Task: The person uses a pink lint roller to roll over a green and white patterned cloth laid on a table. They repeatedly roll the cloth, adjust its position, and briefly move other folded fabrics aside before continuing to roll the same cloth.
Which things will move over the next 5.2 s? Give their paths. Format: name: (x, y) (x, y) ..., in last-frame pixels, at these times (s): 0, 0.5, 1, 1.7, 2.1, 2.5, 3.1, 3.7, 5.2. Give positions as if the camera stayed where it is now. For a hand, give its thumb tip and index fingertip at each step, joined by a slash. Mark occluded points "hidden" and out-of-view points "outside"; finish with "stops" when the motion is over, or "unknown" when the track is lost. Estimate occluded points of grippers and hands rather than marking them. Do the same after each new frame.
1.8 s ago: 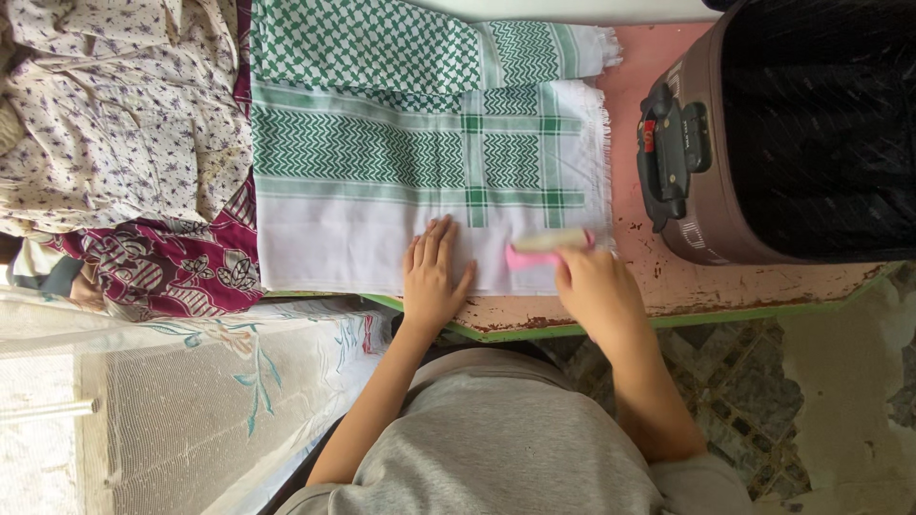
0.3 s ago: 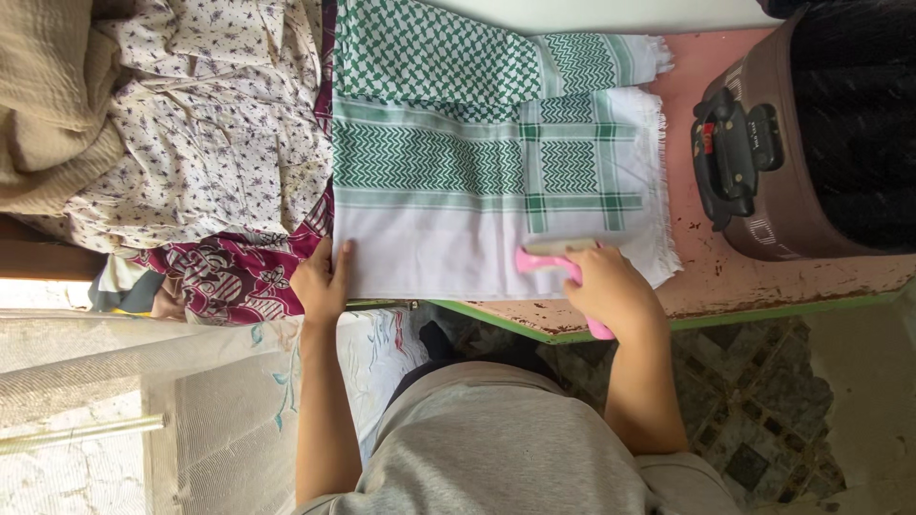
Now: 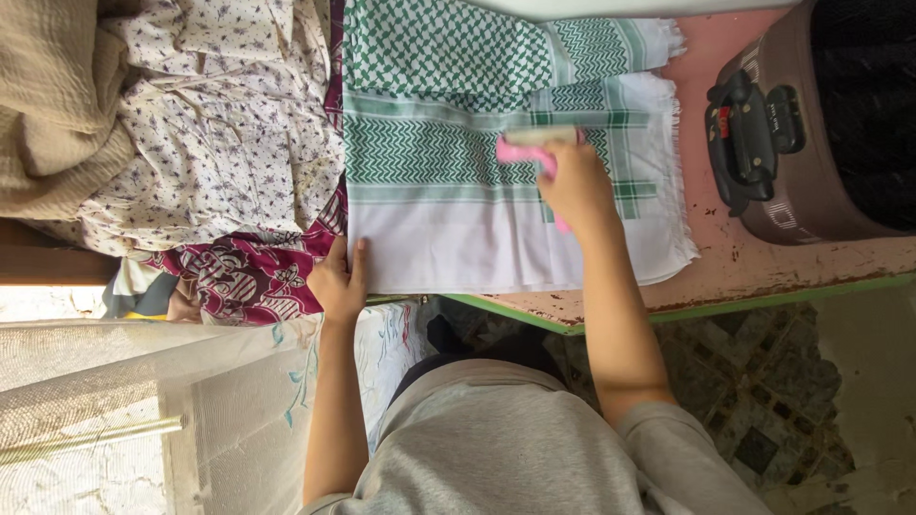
pink lint roller: (544, 147) (553, 272) (510, 256) (653, 243) (613, 249) (683, 267) (564, 131) (611, 187) (686, 201)
left hand: (361, 240)/(351, 263) (362, 241)/(353, 266) (350, 241)/(352, 263) (422, 251)/(403, 246) (578, 275)/(570, 238) (567, 268)/(555, 236) (544, 259)/(532, 226) (562, 224)/(561, 186) (572, 227)/(561, 185)
right hand: (547, 174)/(528, 149) (560, 291)/(553, 271) (519, 258)/(534, 254) (658, 245)/(675, 243) (625, 248)/(638, 246) (700, 289)/(699, 258) (560, 169)/(569, 133) (606, 203)/(613, 188) (700, 218)/(692, 206)

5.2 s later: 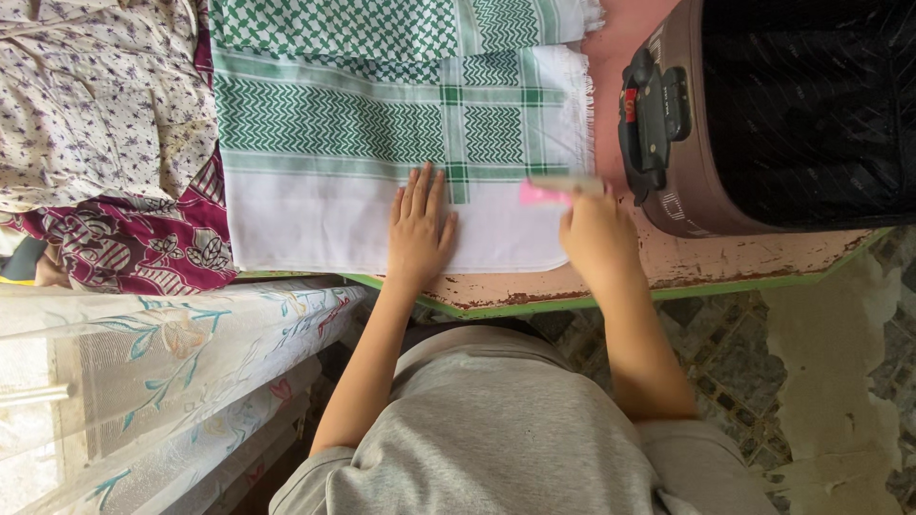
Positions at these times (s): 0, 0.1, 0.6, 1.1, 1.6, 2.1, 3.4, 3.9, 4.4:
pink lint roller: (565, 190) (570, 141) (566, 254) (544, 250) (423, 231) (526, 238) (484, 106) (521, 234) (557, 155)
left hand: (452, 215)/(438, 171) (452, 215)/(438, 172) (450, 217)/(435, 173) (321, 241)/(304, 215) (281, 238)/(255, 233) (368, 231)/(364, 212) (404, 224)/(410, 185) (464, 216)/(468, 176) (481, 215)/(476, 173)
right hand: (576, 209)/(574, 196) (573, 160)/(573, 150) (569, 276)/(567, 247) (555, 255)/(569, 245) (435, 233)/(450, 233) (553, 255)/(549, 224) (479, 145)/(491, 106) (524, 255)/(530, 229) (554, 188)/(563, 152)

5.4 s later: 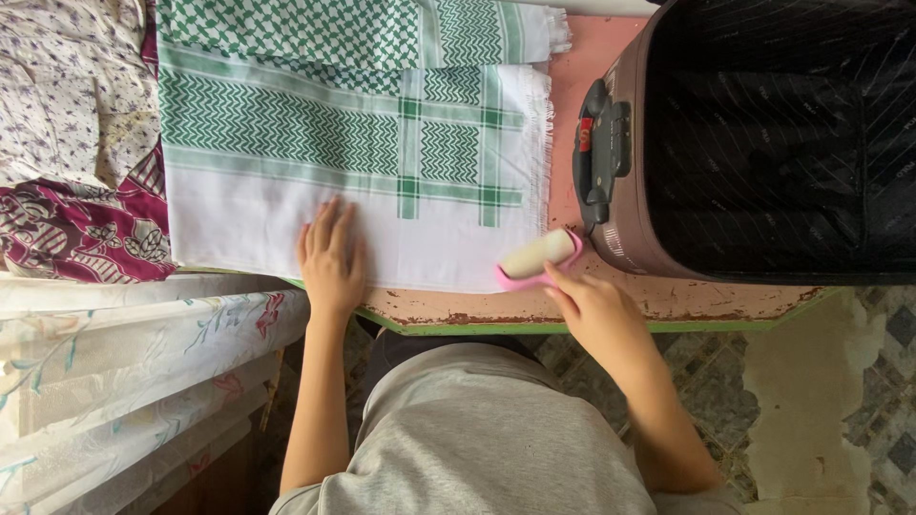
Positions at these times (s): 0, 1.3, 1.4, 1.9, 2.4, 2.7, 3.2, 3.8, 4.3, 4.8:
pink lint roller: (544, 265) (432, 231) (406, 232) (395, 137) (434, 137) (446, 171) (504, 128) (497, 243) (487, 210) (483, 243)
left hand: (362, 239)/(352, 205) (354, 243)/(351, 209) (350, 240)/(345, 203) (348, 230)/(342, 192) (352, 229)/(345, 192) (351, 229)/(345, 192) (347, 227)/(343, 192) (346, 225)/(342, 190) (340, 224)/(337, 191) (315, 229)/(326, 196)
right hand: (546, 291)/(542, 259) (455, 263)/(440, 231) (423, 267)/(414, 233) (386, 170)/(399, 144) (427, 163)/(437, 147) (444, 200)/(456, 172) (495, 159)/(510, 132) (500, 261)/(506, 244) (487, 229)/(491, 212) (495, 253)/(508, 244)

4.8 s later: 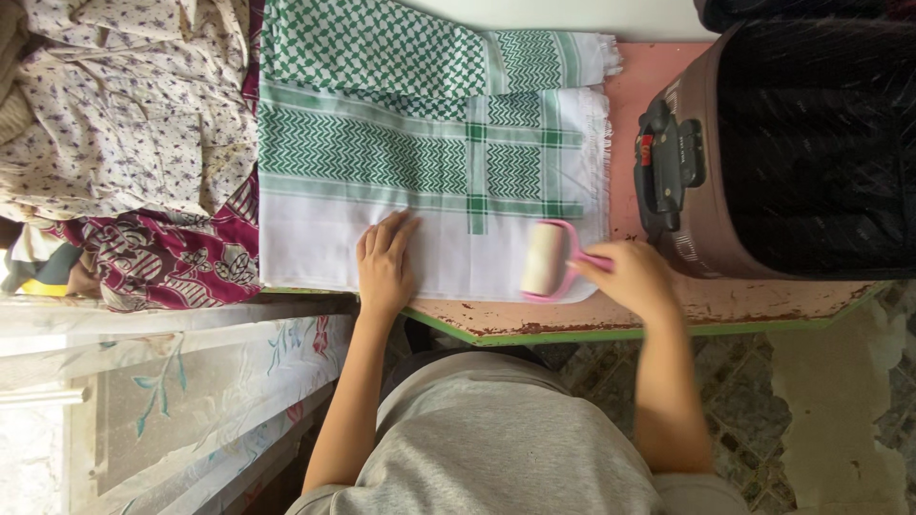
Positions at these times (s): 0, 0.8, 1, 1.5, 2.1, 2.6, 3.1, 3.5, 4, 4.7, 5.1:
pink lint roller: (558, 260) (570, 260) (470, 246) (437, 138) (445, 228) (456, 253) (506, 144) (537, 295) (561, 174) (582, 147) (591, 290)
left hand: (403, 252)/(416, 220) (394, 256)/(393, 223) (393, 253)/(391, 224) (388, 249)/(398, 217) (380, 247)/(384, 215) (380, 249)/(387, 216) (446, 252)/(451, 213) (455, 247)/(453, 214) (475, 244)/(465, 205) stops
right hand: (573, 270)/(582, 261) (577, 269)/(597, 248) (497, 278)/(485, 235) (434, 176)/(446, 144) (446, 247)/(456, 233) (455, 275)/(466, 253) (505, 181)/(517, 151) (542, 304)/(545, 286) (560, 202)/(570, 179) (574, 180)/(591, 150) (599, 310)/(596, 291)

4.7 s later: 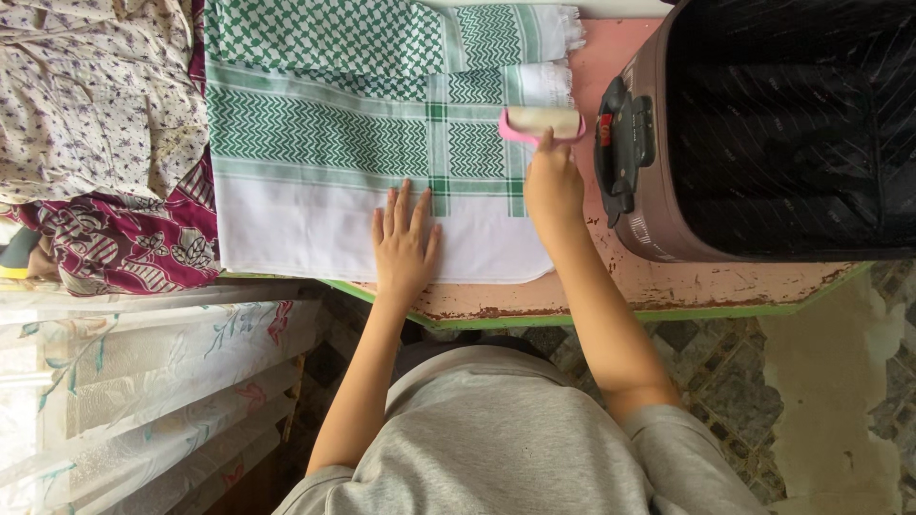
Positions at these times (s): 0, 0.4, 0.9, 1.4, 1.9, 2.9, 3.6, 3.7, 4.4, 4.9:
pink lint roller: (542, 129) (548, 273) (536, 215) (412, 154) (507, 162) (527, 155) (523, 147) stops
green and white patterned cloth: (391, 140) (391, 140) (391, 140) (401, 137) (468, 145) (476, 145) stops
maroon batik garment: (136, 243) (136, 243) (136, 243) (136, 243) (136, 243) (257, 106) (243, 73) (243, 67) (99, 85) (143, 78)
white cloth with large flowers: hidden hidden hidden hidden (307, 165) (298, 142) (307, 117) stops
left hand: (435, 227)/(424, 189) (436, 226)/(425, 189) (318, 226)/(297, 214) (264, 230)/(247, 234) (367, 246)/(372, 227) (284, 126)/(273, 108) (290, 101)/(288, 66) (261, 75)/(267, 69) (80, 161)/(82, 145) (311, 146)/(248, 93)
right hand: (536, 163)/(552, 132) (555, 291)/(555, 273) (548, 244)/(563, 230) (429, 194)/(435, 157) (513, 199)/(525, 170) (531, 190)/(544, 176) (525, 185)/(541, 160) stops

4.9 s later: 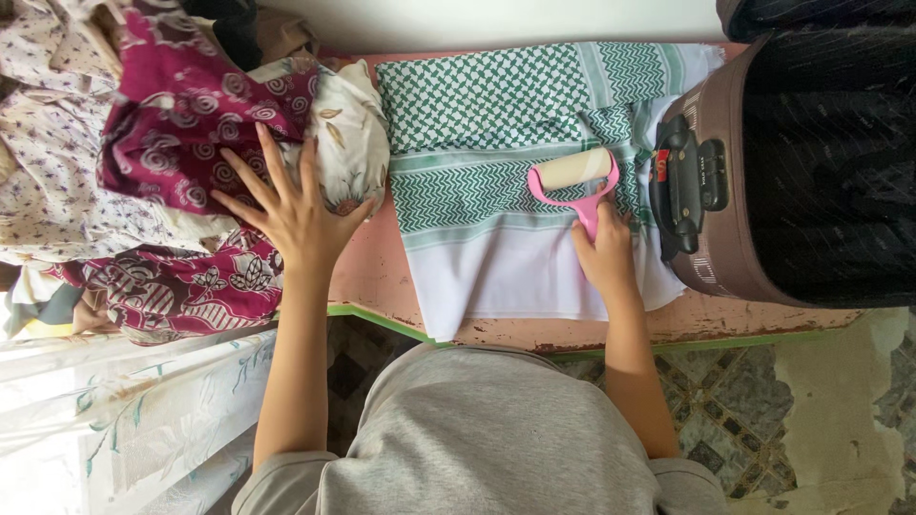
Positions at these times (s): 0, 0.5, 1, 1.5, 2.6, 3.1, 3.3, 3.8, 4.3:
pink lint roller: (577, 186) (575, 185) (579, 183) (576, 185) (575, 204) (575, 204) (575, 204) (575, 204) hidden
maroon batik garment: (200, 129) (91, 88) (125, 115) (230, 145) (199, 147) (208, 176) (156, 157) (184, 154) (229, 151)
white cloth with large flowers: (343, 136) (252, 106) (301, 129) (327, 147) (295, 192) (296, 177) (284, 184) (304, 197) (493, 121)
left hand: (369, 192)/(307, 140) (224, 124)/(159, 115) (244, 143)/(238, 125) (370, 206)/(298, 166) (200, 200)/(144, 174) (186, 225)/(126, 203) (103, 201)/(59, 182) (153, 198)/(100, 166) (265, 215)/(274, 187)
right hand: (577, 222)/(593, 198) (576, 221)/(591, 200) (578, 220)/(593, 204) (576, 222)/(594, 195) (395, 245)/(407, 204) (303, 184)/(327, 131) (296, 203)/(386, 156) (331, 193)/(352, 162) (550, 140)/(555, 98)

